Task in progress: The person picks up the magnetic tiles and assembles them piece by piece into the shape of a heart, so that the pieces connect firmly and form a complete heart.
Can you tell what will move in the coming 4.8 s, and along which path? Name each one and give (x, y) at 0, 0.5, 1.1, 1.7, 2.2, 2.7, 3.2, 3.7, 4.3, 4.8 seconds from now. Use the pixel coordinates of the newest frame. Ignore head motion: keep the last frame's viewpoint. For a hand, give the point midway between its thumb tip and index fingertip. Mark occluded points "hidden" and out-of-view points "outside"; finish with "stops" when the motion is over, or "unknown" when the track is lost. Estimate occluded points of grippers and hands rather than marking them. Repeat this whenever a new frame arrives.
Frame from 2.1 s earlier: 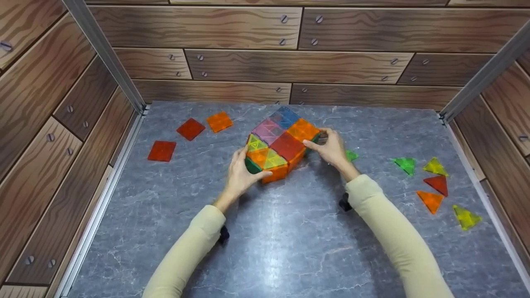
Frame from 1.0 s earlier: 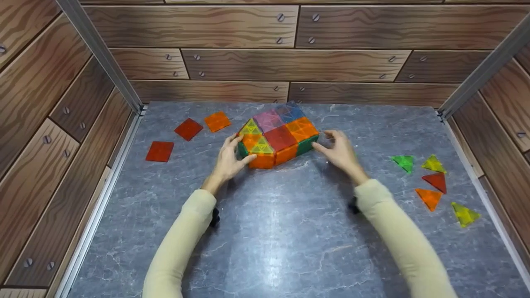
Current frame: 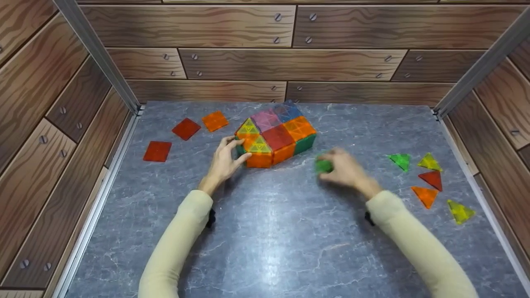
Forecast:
green triangle tile: (324, 166) (276, 205) (276, 205) (278, 206) (277, 205) (273, 202) (272, 202) (272, 202) (274, 203) (276, 203)
orange triangle tile: (426, 195) (426, 195) (426, 195) (426, 195) (425, 195) (397, 192) (325, 193) (293, 192) (287, 198) (289, 197)
left hand: (256, 151) (256, 151) (261, 164) (288, 210) (285, 210) (281, 208) (280, 207) (281, 207) (284, 207) (290, 204)
right hand: (324, 172) (279, 208) (306, 200) (405, 190) (422, 195) (395, 195) (326, 197) (297, 196) (294, 202) (310, 193)

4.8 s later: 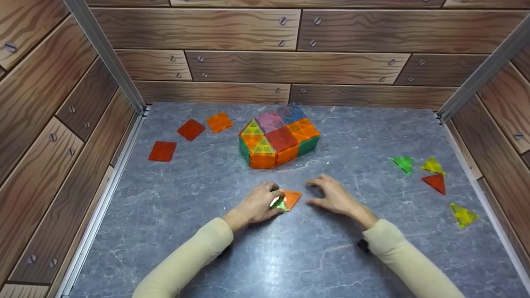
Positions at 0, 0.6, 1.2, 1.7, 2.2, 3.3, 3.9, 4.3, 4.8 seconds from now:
green triangle tile: (279, 204) (279, 203) (280, 203) (280, 203) (280, 202) (278, 201) (277, 199) (278, 195) (276, 183)
orange triangle tile: (291, 199) (291, 199) (291, 199) (291, 199) (291, 199) (290, 197) (289, 195) (290, 191) (288, 180)
green triangle tile: (405, 165) (405, 165) (403, 163) (367, 173) (330, 192) (303, 202) (302, 199) (303, 197) (299, 183)
left hand: (293, 205) (293, 206) (293, 206) (294, 205) (293, 205) (289, 200) (288, 198) (285, 192) (282, 183)
right hand: (313, 194) (388, 168) (402, 165) (368, 176) (331, 195) (306, 203) (306, 200) (307, 194) (307, 185)

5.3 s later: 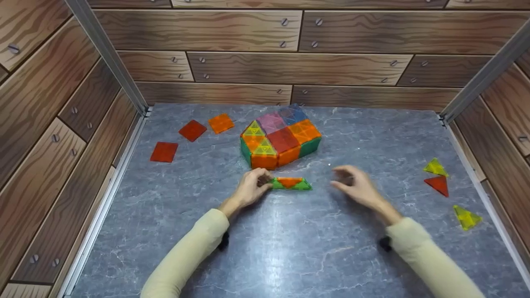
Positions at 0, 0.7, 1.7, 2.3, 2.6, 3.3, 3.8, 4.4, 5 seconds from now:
red triangle tile: (439, 185) (433, 183) (424, 186) (396, 190) (368, 195) (303, 215) (286, 221) stops
left hand: (280, 185) (280, 186) (281, 186) (280, 185) (280, 185) (281, 186) (280, 186) (272, 188) (293, 218)
right hand: (337, 180) (426, 179) (421, 189) (396, 193) (367, 200) (304, 219) (287, 227) (310, 218) (402, 201)

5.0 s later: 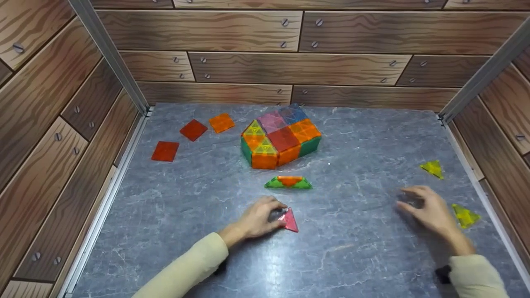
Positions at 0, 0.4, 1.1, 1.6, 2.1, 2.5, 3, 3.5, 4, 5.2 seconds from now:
yellow triangle tile: (465, 216) (465, 216) (465, 215) (463, 216) (429, 202) (391, 198) (339, 208) (306, 215) stops
right hand: (401, 200) (441, 204) (461, 215) (458, 216) (426, 205) (390, 201) (340, 213) (307, 220) (307, 219) (428, 175)

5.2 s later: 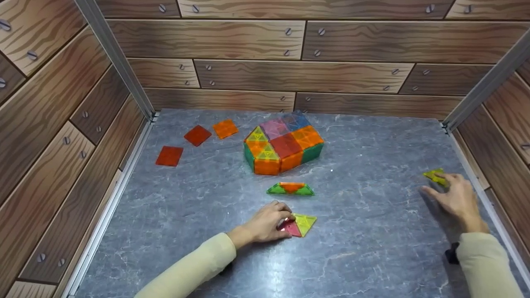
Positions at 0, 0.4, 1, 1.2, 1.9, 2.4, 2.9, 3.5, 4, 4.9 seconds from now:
red triangle tile: (292, 228) (293, 228) (292, 228) (292, 228) (292, 228) (293, 228) (293, 229) (293, 228) (290, 224) (283, 217)
yellow triangle tile: (305, 223) (305, 223) (305, 223) (305, 223) (305, 223) (305, 223) (305, 223) (305, 222) (304, 219) (296, 213)
yellow triangle tile: (436, 175) (436, 176) (431, 180) (429, 183) (398, 196) (350, 215) (323, 226) (317, 227) (315, 223) (307, 217)
left hand: (301, 229) (301, 229) (301, 229) (301, 229) (301, 229) (302, 229) (301, 229) (301, 228) (301, 223) (294, 213)
right hand: (432, 184) (434, 178) (426, 181) (423, 184) (393, 196) (349, 215) (321, 227) (318, 226) (318, 223) (314, 215)

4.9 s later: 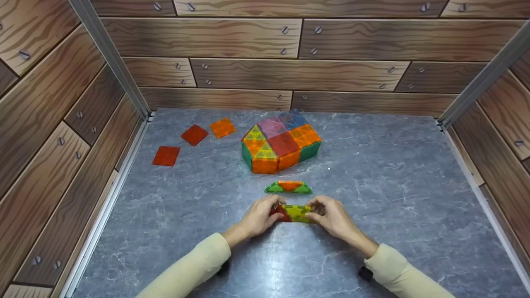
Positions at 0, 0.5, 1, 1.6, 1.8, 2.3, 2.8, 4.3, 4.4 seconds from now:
red square tile: (166, 156) (166, 156) (166, 156) (166, 156) (166, 156) (169, 155) (169, 155) (224, 179) (230, 182)
left hand: (292, 211) (289, 209) (287, 208) (248, 186) (222, 172) (184, 162) (180, 161) (233, 184) (240, 187)

